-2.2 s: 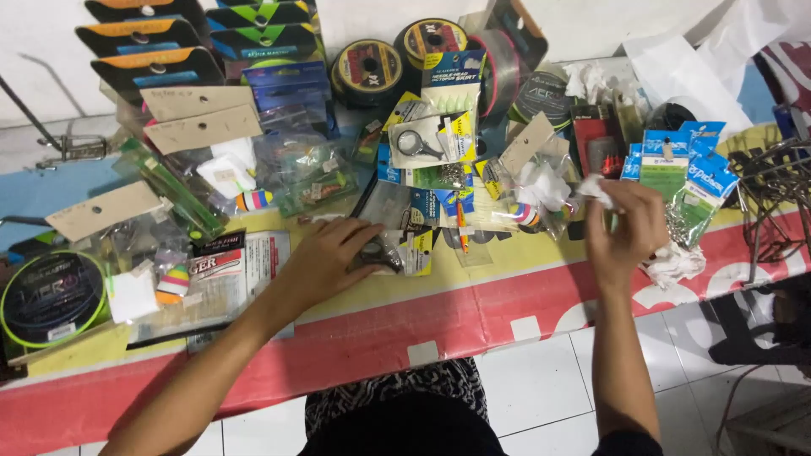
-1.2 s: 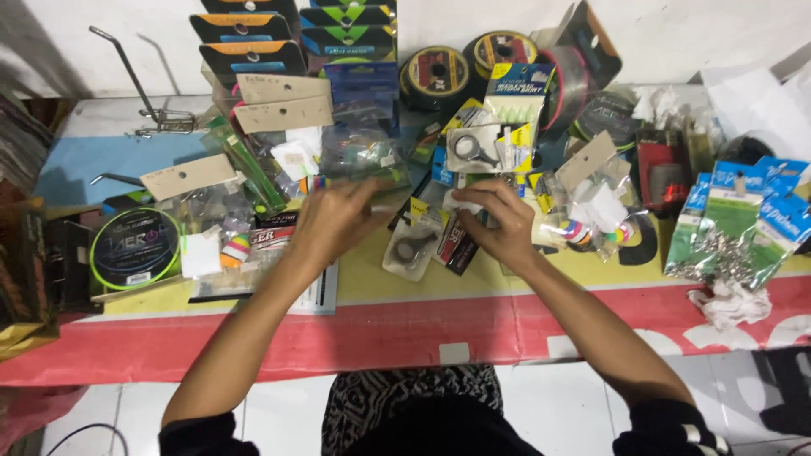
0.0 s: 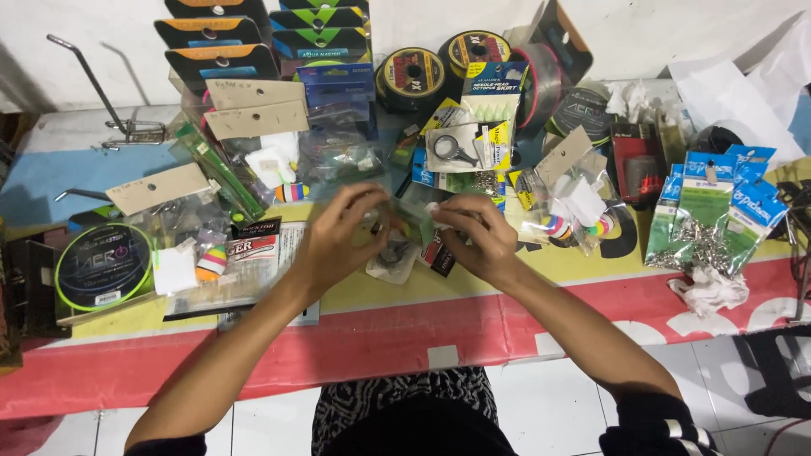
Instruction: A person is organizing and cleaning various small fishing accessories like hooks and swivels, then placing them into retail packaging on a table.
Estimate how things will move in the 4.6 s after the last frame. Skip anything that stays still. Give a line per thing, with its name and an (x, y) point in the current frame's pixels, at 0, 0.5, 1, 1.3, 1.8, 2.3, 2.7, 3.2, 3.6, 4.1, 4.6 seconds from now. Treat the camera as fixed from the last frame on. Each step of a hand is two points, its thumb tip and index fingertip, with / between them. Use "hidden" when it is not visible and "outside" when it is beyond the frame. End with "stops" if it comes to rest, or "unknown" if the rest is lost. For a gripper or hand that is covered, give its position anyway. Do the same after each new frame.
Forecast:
small white tissue wad: (435, 212) (443, 209) (440, 209) (434, 210) (402, 258) (418, 225) (411, 224) (414, 235) (416, 226) (408, 233) (406, 236)
green fishing lure package: (395, 220) (397, 206) (403, 200) (395, 204) (412, 237) (387, 225) (381, 230) (375, 241) (339, 190) (391, 242) (388, 231)
left hand: (385, 224)/(389, 196) (381, 220)/(385, 194) (378, 223)/(380, 197) (384, 225)/(381, 192) (416, 253)/(412, 231) (405, 239)/(387, 207) (401, 239)/(390, 212) (402, 254)/(384, 224) (349, 200)/(320, 178) (367, 229)/(388, 222) (379, 218)/(396, 213)
right hand: (442, 218)/(434, 210) (452, 216)/(439, 210) (451, 212)/(439, 210) (457, 222)/(443, 218) (412, 262)/(398, 262) (430, 223)/(415, 223) (417, 232)/(404, 229) (423, 256)/(413, 254) (423, 235)/(416, 232) (419, 246)/(411, 235) (418, 242)/(401, 245)

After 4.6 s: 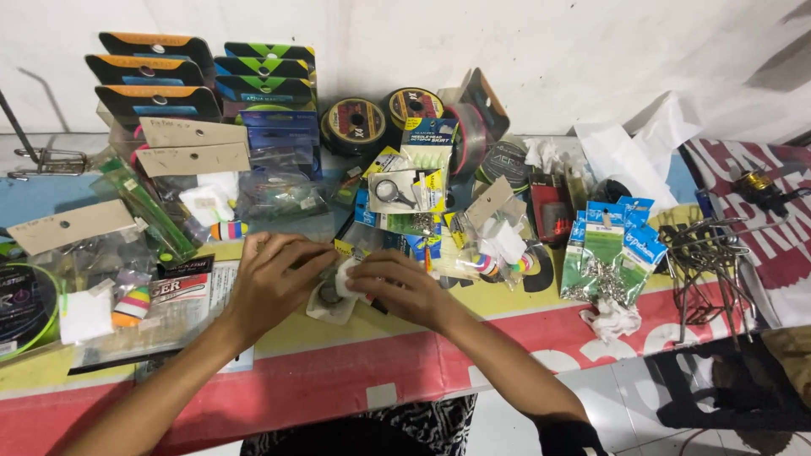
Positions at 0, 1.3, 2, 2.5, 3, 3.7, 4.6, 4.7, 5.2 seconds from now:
small white tissue wad: (347, 277) (364, 262) (354, 279) (357, 263) (366, 258) (345, 287) (367, 263) (369, 261) (369, 256)
green fishing lure package: (329, 275) (343, 281) (336, 287) (329, 280) (360, 286) (331, 252) (354, 299) (355, 297) (348, 269)
left hand: (321, 258)/(338, 254) (333, 287)/(347, 265) (341, 296)/(347, 270) (340, 290)/(338, 261) (349, 292)/(359, 273) (321, 267)/(317, 234) (349, 300)/(359, 265) (350, 299)/(361, 268) (336, 277)/(341, 241)
right hand: (359, 282)/(343, 287) (359, 269)/(356, 257) (362, 280)/(355, 281) (364, 263)/(354, 265) (377, 265)/(367, 261) (357, 291)/(342, 294) (376, 265)/(368, 264) (380, 264)/(369, 264) (379, 261)/(374, 257)

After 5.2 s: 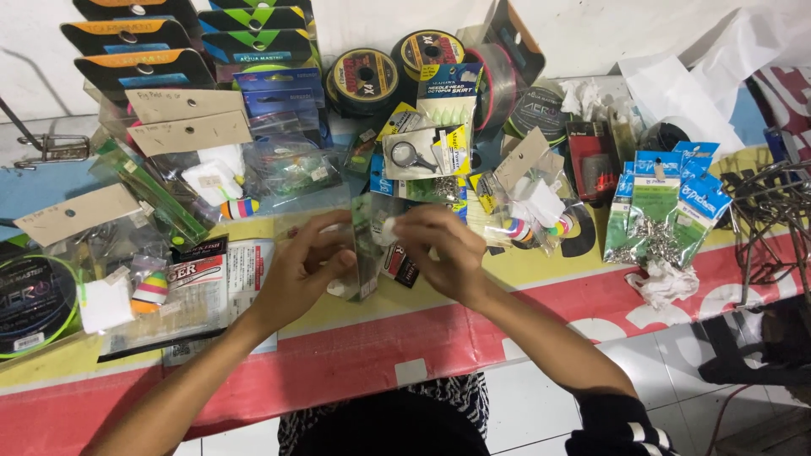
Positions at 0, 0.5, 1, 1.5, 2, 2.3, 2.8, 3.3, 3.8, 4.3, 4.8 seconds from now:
small white tissue wad: (388, 231) (366, 259) (371, 253) (366, 264) (366, 266) (368, 261) (374, 259) (362, 270) (384, 243) (364, 260) (385, 254)
green fishing lure package: (366, 246) (358, 242) (361, 248) (360, 245) (354, 239) (363, 247) (332, 239) (328, 228) (327, 228) (331, 243) (337, 229)
left hand: (353, 256)/(357, 216) (353, 258)/(345, 215) (362, 260)/(354, 218) (358, 260)/(354, 223) (344, 256)/(342, 215) (358, 259)/(356, 220) (358, 263)/(341, 223) (339, 244)/(329, 220) (330, 223)/(339, 225) (367, 260)/(363, 241) (361, 254)/(338, 214)
right hand: (399, 235)/(392, 232) (377, 267)/(366, 268) (383, 257)/(373, 258) (376, 270)/(367, 274) (377, 270)/(368, 274) (383, 265)/(372, 269) (388, 265)/(378, 268) (373, 275)/(361, 282) (392, 247)/(386, 247) (381, 263)/(363, 267) (407, 253)/(385, 263)

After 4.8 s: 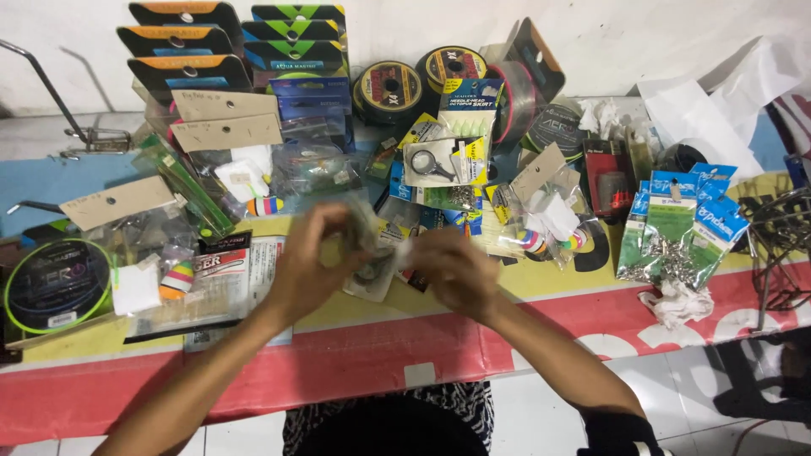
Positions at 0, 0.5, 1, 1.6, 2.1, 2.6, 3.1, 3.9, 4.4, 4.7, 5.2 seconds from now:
small white tissue wad: (403, 255) (402, 252) (390, 248) (391, 264) (456, 264) (597, 214) (590, 224) (442, 174) (432, 183) (414, 203) (426, 195)
green fishing lure package: (359, 228) (367, 247) (331, 207) (351, 236) (426, 217) (604, 191) (602, 197) (600, 205) stops
green package with orange fishing lure: (381, 160) (381, 160) (381, 160) hidden hidden hidden hidden (368, 142) (371, 185) (405, 200) (409, 196)
left hand: (377, 255)/(359, 214) (390, 273)/(356, 226) (338, 221)/(328, 195) (347, 223)/(348, 202) (375, 254)/(360, 206) (270, 172)/(265, 157) (276, 176)/(270, 166) (385, 165)/(373, 146) (371, 191)/(365, 158) (380, 227)/(370, 209) (387, 240)/(376, 220)
right hand: (424, 255)/(402, 263) (415, 254)/(404, 257) (403, 254)/(388, 253) (382, 267)/(373, 248) (443, 264)/(442, 240) (594, 217)/(602, 206) (594, 227)/(595, 218) (439, 181)/(431, 169) (431, 189)/(430, 174) (414, 210)/(413, 197) (428, 201)/(430, 189)

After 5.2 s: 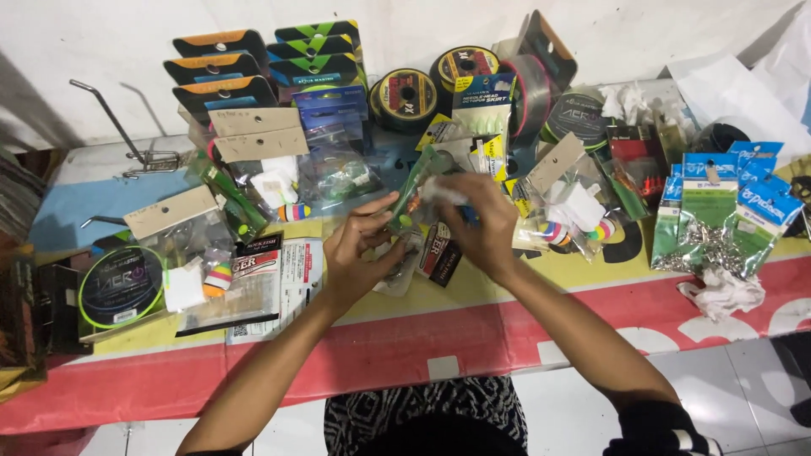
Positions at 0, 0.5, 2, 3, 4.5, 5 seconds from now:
small white tissue wad: (438, 191) (435, 208) (428, 201) (425, 206) (406, 226) (427, 205)
green package with orange fishing lure: (416, 190) (399, 191) (388, 213) (383, 219) (378, 183) (407, 231)
left hand: (403, 236)/(390, 217) (394, 228)/(364, 206) (391, 219)/(389, 202) (389, 217)/(388, 208) (387, 222)/(370, 188) (417, 253)/(413, 213)
right hand: (441, 197)/(442, 184) (437, 213)/(437, 203) (436, 204)/(429, 194) (434, 207)/(432, 197) (420, 232)/(406, 226) (439, 209)/(431, 201)

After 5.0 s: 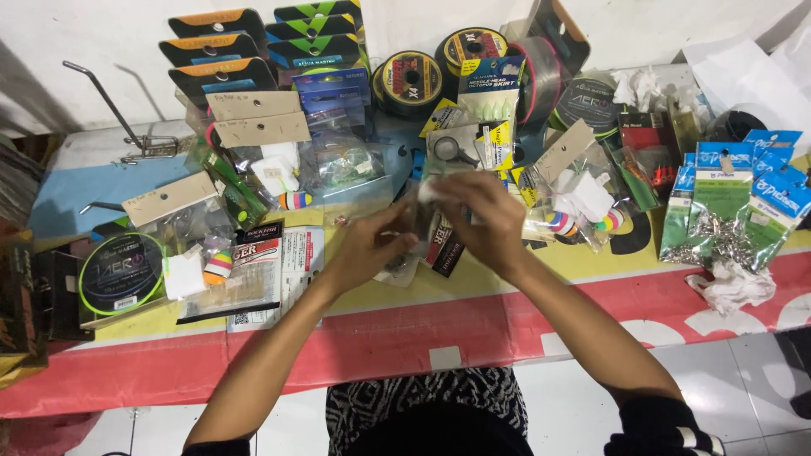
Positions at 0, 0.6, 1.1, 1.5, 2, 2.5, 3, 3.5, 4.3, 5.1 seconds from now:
small white tissue wad: (431, 191) (471, 171) (425, 204) (391, 228) (408, 214) (464, 166) (456, 189) (457, 189) (443, 193) (592, 130)
green package with orange fishing lure: (409, 218) (414, 217) (364, 160) (368, 175) (398, 181) (407, 193) (413, 204) (414, 201) (369, 173) (630, 92)
left hand: (420, 241)/(416, 200) (417, 238)/(408, 187) (365, 190)/(358, 166) (370, 188)/(365, 177) (383, 206)/(387, 170) (386, 203)/(400, 174) (386, 205)/(408, 183) (383, 203)/(404, 179) (347, 182)/(352, 148) (349, 181)/(360, 173)
right hand: (443, 196)/(435, 187) (475, 175)/(476, 169) (420, 221)/(410, 220) (409, 239)/(400, 237) (419, 221)/(407, 215) (471, 168)/(468, 161) (442, 188)/(435, 176) (442, 188)/(435, 176) (441, 197)/(436, 182) (589, 132)/(593, 110)

